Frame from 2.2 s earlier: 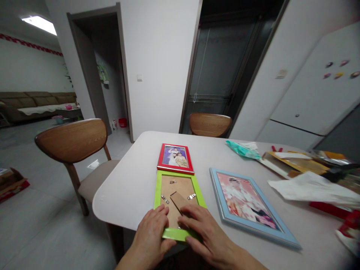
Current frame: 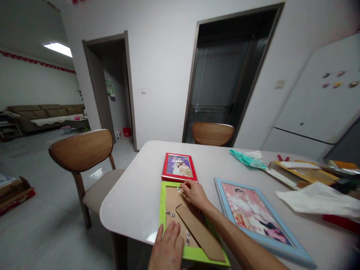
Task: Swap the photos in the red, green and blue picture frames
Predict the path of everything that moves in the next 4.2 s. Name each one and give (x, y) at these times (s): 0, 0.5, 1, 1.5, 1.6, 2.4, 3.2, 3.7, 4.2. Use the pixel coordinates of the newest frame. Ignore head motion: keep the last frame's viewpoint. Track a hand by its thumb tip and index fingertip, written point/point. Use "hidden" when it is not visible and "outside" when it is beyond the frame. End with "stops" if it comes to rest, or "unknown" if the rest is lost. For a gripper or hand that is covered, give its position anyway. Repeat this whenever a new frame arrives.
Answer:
green picture frame: (188, 218) (203, 199) (257, 207) (248, 203) stops
brown backing board with stand: (186, 215) (198, 191) hidden hidden hidden hidden hidden hidden hidden
large red picture frame: (179, 167) (179, 167) (179, 167) (179, 167) (179, 167) (189, 172) (183, 220) stops
purple wedding photo: (179, 166) (179, 166) (179, 166) (179, 166) (179, 166) (188, 172) hidden hidden hidden
left hand: outside/(183, 242) (207, 233)/(197, 219) (244, 229)/(230, 205) (234, 232)/(233, 204) (231, 230)/(230, 202) (183, 198)/(178, 182) (162, 221)/(157, 202) (159, 223)/(157, 202) (157, 221)/(157, 202)
right hand: (183, 185)/(183, 189) (207, 206)/(196, 201) (277, 202)/(269, 192) (272, 210)/(267, 200) (265, 204)/(262, 195) (204, 176)/(206, 172) (165, 258)/(154, 243) (192, 214)/(186, 207) (181, 204)/(177, 203)

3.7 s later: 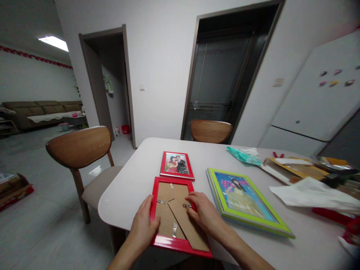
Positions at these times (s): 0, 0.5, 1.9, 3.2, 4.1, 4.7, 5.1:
brown backing board with stand: (177, 211) (177, 211) (170, 211) (124, 200) stops
purple wedding photo: hidden hidden hidden (182, 206) (152, 207) (151, 204) (159, 195)
left hand: (156, 217)/(155, 196) (154, 214)/(154, 196) (153, 219)/(154, 198) (153, 209)/(149, 190) (131, 221)/(130, 208) (142, 234)/(153, 206) (153, 199)/(153, 192)
right hand: (188, 207)/(183, 201) (178, 198)/(174, 197) (172, 222)/(169, 214) (197, 194)/(197, 183) (196, 201)/(194, 194) (159, 196)/(155, 186) (170, 189)/(168, 183)

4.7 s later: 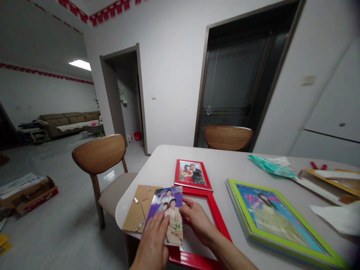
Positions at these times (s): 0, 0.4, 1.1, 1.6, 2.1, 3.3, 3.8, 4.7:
large red picture frame: (200, 227) (200, 227) (200, 227) (200, 227) (200, 227) (200, 227) (200, 227) (195, 219)
brown backing board with stand: (142, 209) (142, 209) (142, 209) (142, 209) (147, 209) (196, 220) (194, 218) (194, 217)
purple wedding photo: (167, 214) (175, 205) (197, 220) (198, 223) (197, 223) hidden hidden hidden
left hand: (158, 246)/(169, 217) (170, 210)/(170, 202) (189, 256)/(189, 230) (188, 250)/(191, 231) (132, 238)/(138, 217) (191, 253)/(193, 237) outside/(186, 250) (187, 267)/(185, 249)
right hand: (176, 207)/(171, 196) (187, 200)/(184, 193) (206, 205)/(201, 196) (206, 209)/(207, 207) (189, 207)/(187, 194) (215, 246)/(206, 228) (211, 244)/(203, 230) (205, 248)/(195, 227)

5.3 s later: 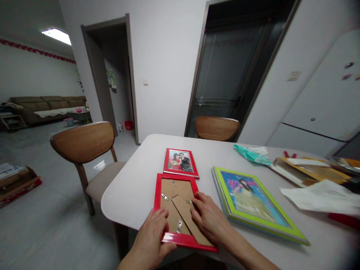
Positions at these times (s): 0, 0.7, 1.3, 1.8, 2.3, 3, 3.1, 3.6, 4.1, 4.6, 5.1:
large red picture frame: (180, 208) (181, 208) (180, 208) (180, 209) (181, 208) (212, 189) (234, 191) (257, 194) stops
purple wedding photo: hidden hidden hidden hidden hidden (212, 188) (233, 189) (256, 193) stops
small red picture frame: (181, 162) (181, 162) (181, 162) (181, 162) (181, 162) (181, 162) (181, 162) (181, 162) (183, 161) (184, 196) (182, 176)
photo of couple in red dress and dark suit: (181, 161) (181, 161) (181, 161) (181, 161) (181, 161) (181, 161) (181, 161) (181, 161) (182, 160) (184, 194) hidden
left hand: (172, 250)/(171, 231) (172, 250)/(170, 234) (172, 252)/(171, 231) (172, 252)/(170, 233) (174, 254)/(174, 227) (215, 208)/(193, 183) (226, 205)/(209, 183) (235, 212)/(230, 195) (183, 206)/(181, 192) (199, 256)/(198, 219) (179, 197)/(177, 183)
right hand: (193, 206)/(191, 205) (170, 201)/(163, 199) (166, 197)/(163, 198) (170, 187)/(168, 187) (175, 177)/(176, 180) (229, 193)/(228, 183) (251, 189)/(250, 179) (272, 191)/(267, 184) (184, 178)/(179, 169) (207, 208)/(200, 200) (200, 193)/(196, 180)

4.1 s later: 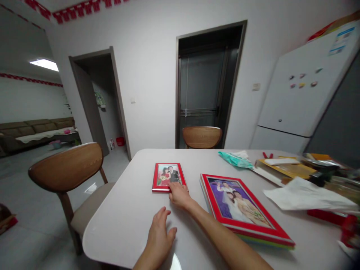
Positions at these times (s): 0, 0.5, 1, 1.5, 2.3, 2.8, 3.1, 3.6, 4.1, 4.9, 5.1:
small red picture frame: (169, 176) (171, 216) (161, 197) (162, 218) (164, 220) (165, 221) (165, 222) (165, 222) (164, 223) (167, 224) (170, 229)
small brown backing board with stand: hidden hidden hidden (160, 218) (162, 219) (164, 220) (165, 220) (164, 220) (165, 221) (165, 222) (151, 216)
photo of couple in red dress and dark suit: (169, 175) (172, 214) hidden hidden hidden hidden hidden hidden hidden hidden hidden
left hand: (171, 228)/(170, 211) outside/(188, 241) (159, 221)/(157, 205) (138, 237)/(138, 226) (154, 262)/(154, 250) (155, 265)/(157, 249) (154, 265)/(156, 250) (153, 265)/(157, 249) (153, 265)/(156, 251) (155, 258)/(154, 231) (144, 229)/(142, 211)
right hand: (172, 195)/(167, 186) (194, 227)/(188, 219) (183, 212)/(180, 197) (167, 232)/(164, 216) (162, 240)/(158, 240) (182, 218)/(177, 217) (179, 211)/(177, 214) (150, 211)/(151, 215) (163, 197)/(163, 197) (171, 226)/(168, 211) (162, 224)/(160, 210)

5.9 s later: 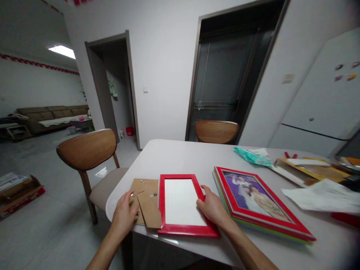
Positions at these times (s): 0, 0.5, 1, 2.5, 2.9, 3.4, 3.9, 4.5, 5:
photo of couple in red dress and dark suit: (183, 201) (184, 197) (183, 198) (166, 180) (188, 202) stops
left hand: (137, 205)/(136, 192) (206, 240)/(190, 199) (174, 207)/(166, 185) (164, 206)/(166, 189) (173, 207)/(168, 193) (159, 235)/(158, 212) (162, 233)/(163, 210) (161, 238)/(162, 206) (141, 200)/(147, 192)
right hand: (201, 200)/(200, 185) (197, 188)/(199, 173) (198, 193)/(199, 176) (173, 184)/(169, 178) (198, 194)/(201, 183) (195, 191)/(191, 181) (192, 193)/(192, 185) (184, 199)/(182, 190) (156, 225)/(153, 216)

